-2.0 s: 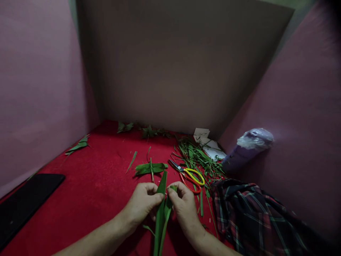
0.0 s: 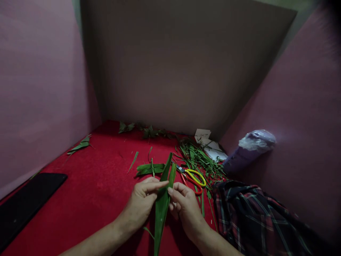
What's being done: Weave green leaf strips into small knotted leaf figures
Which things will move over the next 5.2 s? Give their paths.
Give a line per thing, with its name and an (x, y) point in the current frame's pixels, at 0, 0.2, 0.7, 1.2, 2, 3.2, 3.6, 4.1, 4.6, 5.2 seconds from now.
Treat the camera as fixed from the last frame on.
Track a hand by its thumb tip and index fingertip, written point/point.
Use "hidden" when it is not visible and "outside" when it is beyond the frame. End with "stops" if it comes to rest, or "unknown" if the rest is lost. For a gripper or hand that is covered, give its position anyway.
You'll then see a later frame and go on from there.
long green leaf blade: (161, 203) (161, 203) (161, 206) (160, 206) (158, 205) (155, 205) (150, 196) (140, 170) (147, 190) (166, 209)
narrow green leaf half: (170, 183) (169, 184) (169, 186) (169, 186) (170, 186) (171, 200) (167, 222) (223, 218) (195, 173) (183, 154)
left hand: (164, 190)/(169, 183) (167, 191)/(167, 183) (168, 195)/(164, 182) (167, 189)/(164, 181) (166, 190)/(164, 182) (161, 185)/(159, 178) (154, 177)/(152, 171) (143, 163)/(140, 159) (154, 173)/(151, 166) (171, 200)/(162, 199)
right hand: (169, 187)/(171, 194) (169, 188)/(172, 193) (168, 188)/(171, 193) (168, 189)/(171, 194) (167, 191)/(169, 195) (170, 202)/(167, 204) (169, 220)/(162, 218) (211, 212)/(207, 217) unknown

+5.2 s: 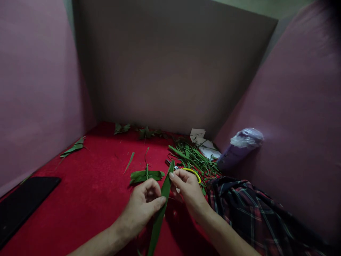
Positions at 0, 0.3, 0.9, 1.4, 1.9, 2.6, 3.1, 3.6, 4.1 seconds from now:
long green leaf blade: (162, 206) (164, 208) (157, 213) (157, 217) (158, 219) (157, 222) (157, 221) (157, 222) (161, 221)
left hand: (167, 197)/(158, 197) (166, 192)/(161, 188) (160, 185)/(156, 189) (162, 187)/(156, 192) (166, 190)/(159, 193) (164, 192)/(161, 195) (166, 193)/(161, 195) (165, 195)/(163, 196) (168, 194)/(162, 193)
right hand: (170, 172)/(174, 182) (168, 177)/(171, 189) (159, 189)/(163, 196) (161, 186)/(164, 192) (163, 187)/(166, 193) (164, 191)/(166, 197) (164, 190)/(167, 197) (165, 190)/(168, 198) (167, 185)/(170, 193)

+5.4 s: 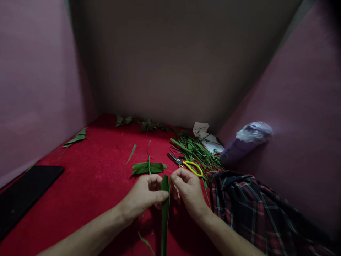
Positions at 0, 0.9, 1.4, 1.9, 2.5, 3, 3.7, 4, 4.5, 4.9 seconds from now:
long green leaf blade: (165, 212) (168, 209) (167, 211) (163, 202) (163, 203) (162, 203) (162, 204) (163, 201) (165, 202) (162, 195)
thin leaf midrib strip: (170, 186) (174, 182) (175, 183) (167, 174) hidden hidden hidden (169, 175) (171, 176) (174, 181)
left hand: (171, 195)/(166, 192) (171, 204)/(170, 204) (174, 203)/(170, 200) (169, 190)/(168, 192) (171, 189)/(166, 192) (171, 187)/(165, 190) (170, 186)/(165, 188) (170, 186)/(167, 186) (172, 190)/(169, 188) (172, 194)/(166, 197)
right hand: (170, 174)/(173, 183) (175, 169)/(177, 177) (177, 169)/(178, 174) (168, 176)/(169, 183) (169, 175)/(171, 184) (168, 178)/(170, 185) (168, 179)/(171, 185) (169, 176)/(172, 183) (172, 173)/(173, 180) (174, 170)/(175, 178)

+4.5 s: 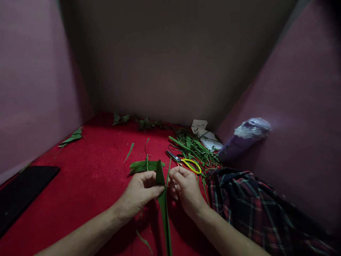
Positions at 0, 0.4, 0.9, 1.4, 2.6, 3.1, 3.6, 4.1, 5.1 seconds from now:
long green leaf blade: (163, 201) (160, 194) (156, 194) (156, 191) (157, 191) (160, 186) (161, 182) (163, 171) (171, 146)
thin leaf midrib strip: (168, 174) (171, 180) (170, 185) (171, 186) (161, 175) (165, 175) (169, 166) (177, 167) (196, 151)
left hand: (169, 189)/(167, 187) (169, 192)/(164, 196) (168, 188)/(164, 192) (166, 183)/(162, 191) (166, 183)/(160, 182) (167, 184)/(161, 188) (166, 187)/(160, 190) (167, 193)/(164, 193) (175, 155)/(169, 159)
right hand: (170, 171)/(171, 178) (172, 168)/(173, 176) (172, 168)/(174, 176) (174, 168)/(175, 175) (160, 178)/(163, 185) (165, 175)/(167, 181) (168, 171)/(170, 177) (178, 163)/(179, 168) (197, 151)/(195, 149)

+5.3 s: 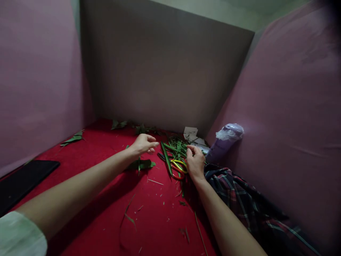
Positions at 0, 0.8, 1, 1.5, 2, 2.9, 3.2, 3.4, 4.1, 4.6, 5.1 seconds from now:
thin leaf midrib strip: (187, 147) (176, 152) (174, 153) (172, 154) (172, 155) (169, 155) (168, 156) (168, 156) (167, 155) (161, 159) (160, 161)
knotted leaf figure with wings: (140, 165) (140, 165) (140, 165) (140, 165) (140, 166) (146, 163) (146, 163) (147, 164) (148, 165) (149, 169) (150, 171)
left hand: (160, 144)/(159, 144) (137, 188)/(135, 192) (138, 187)/(130, 194) (141, 170)/(135, 177) (137, 171)/(135, 177) (144, 173)/(136, 181) (141, 177)/(137, 181) (142, 177)/(138, 182) (144, 177)/(137, 184) (146, 179)/(138, 187) (147, 183)/(139, 189)
right hand: (188, 150)/(185, 147) (179, 154)/(176, 153) (178, 155)/(174, 154) (176, 156)/(172, 155) (175, 156)/(171, 156) (172, 158)/(168, 157) unknown

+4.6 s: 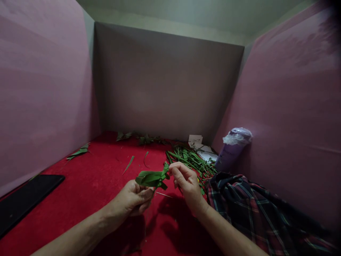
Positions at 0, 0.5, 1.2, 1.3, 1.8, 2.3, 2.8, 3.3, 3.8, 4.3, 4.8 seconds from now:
thin leaf midrib strip: (169, 166) (169, 169) (168, 170) (168, 170) (167, 170) (164, 171) (159, 178) stops
knotted leaf figure with wings: (157, 178) (158, 180) (158, 179) (158, 179) (158, 178) (154, 177) (152, 177) (152, 178) (158, 181) (150, 177) (153, 180)
right hand: (173, 168)/(169, 175) (170, 171)/(170, 181) (169, 174)/(169, 182) (169, 174)/(168, 182) (169, 174)/(168, 182) (168, 172)/(167, 181) (164, 182)/(160, 183) (162, 185)/(158, 187) (165, 177)/(163, 187) (165, 177)/(159, 181) (161, 182)/(161, 182)

